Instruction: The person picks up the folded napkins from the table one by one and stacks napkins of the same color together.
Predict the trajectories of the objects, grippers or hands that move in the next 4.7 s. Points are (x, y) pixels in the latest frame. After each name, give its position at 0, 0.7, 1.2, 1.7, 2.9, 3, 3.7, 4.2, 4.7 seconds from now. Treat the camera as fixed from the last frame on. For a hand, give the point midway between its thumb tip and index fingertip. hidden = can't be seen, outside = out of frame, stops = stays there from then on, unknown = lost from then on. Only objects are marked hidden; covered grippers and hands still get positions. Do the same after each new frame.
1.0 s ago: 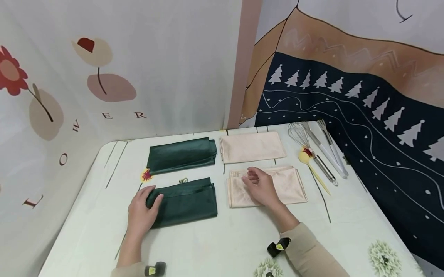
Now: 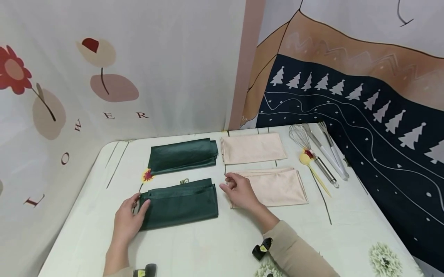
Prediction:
dark green folded napkin: (179, 204) (179, 204) (179, 204) (178, 206) (176, 207) (176, 206) (180, 199) (181, 193) (182, 184)
left hand: (137, 198) (142, 202) (143, 196) (148, 200) (137, 212) (138, 213) (144, 205) (144, 198) (145, 189)
right hand: (216, 181) (203, 193) (201, 191) (196, 200) (200, 206) (200, 205) (203, 196) (207, 189) (211, 181)

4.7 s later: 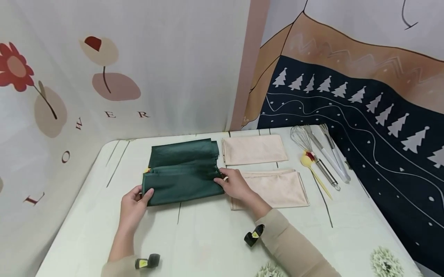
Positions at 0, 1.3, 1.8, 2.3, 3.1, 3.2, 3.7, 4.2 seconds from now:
dark green folded napkin: (183, 184) (185, 160) (184, 156) stops
left hand: (145, 188) (149, 163) (149, 159) (148, 157) (144, 157) (144, 157) (147, 158) (170, 167)
right hand: (212, 181) (209, 157) (208, 151) (205, 148) (208, 150) (210, 150) (219, 151) (229, 155)

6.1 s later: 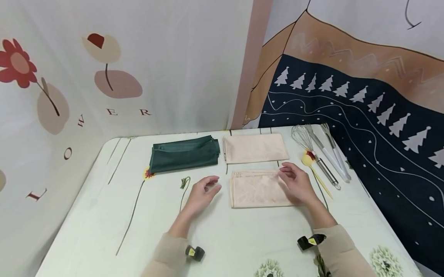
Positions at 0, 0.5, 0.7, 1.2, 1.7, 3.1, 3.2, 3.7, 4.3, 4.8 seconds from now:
left hand: (213, 182) (222, 184) (225, 185) (227, 183) (227, 177) (236, 182) (234, 180) (234, 192) (233, 192) (231, 188)
right hand: (275, 169) (294, 167) (297, 170) (294, 186) (297, 181) (289, 190) (290, 189) (295, 196) (294, 197) (296, 194)

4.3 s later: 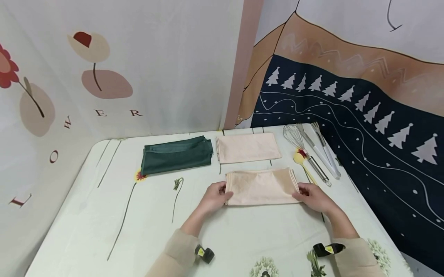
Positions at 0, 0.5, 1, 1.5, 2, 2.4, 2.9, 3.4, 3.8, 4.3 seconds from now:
pale pink folded napkin: (262, 187) (260, 183) (256, 175) (253, 168) (251, 158) (249, 151) (249, 145) stops
left hand: (227, 192) (225, 188) (220, 179) (217, 171) (216, 162) (216, 155) (217, 149) (219, 144) (219, 146) (215, 143)
right hand: (287, 195) (289, 192) (281, 181) (278, 171) (275, 160) (274, 152) (272, 146) (271, 143) (272, 146) (276, 144)

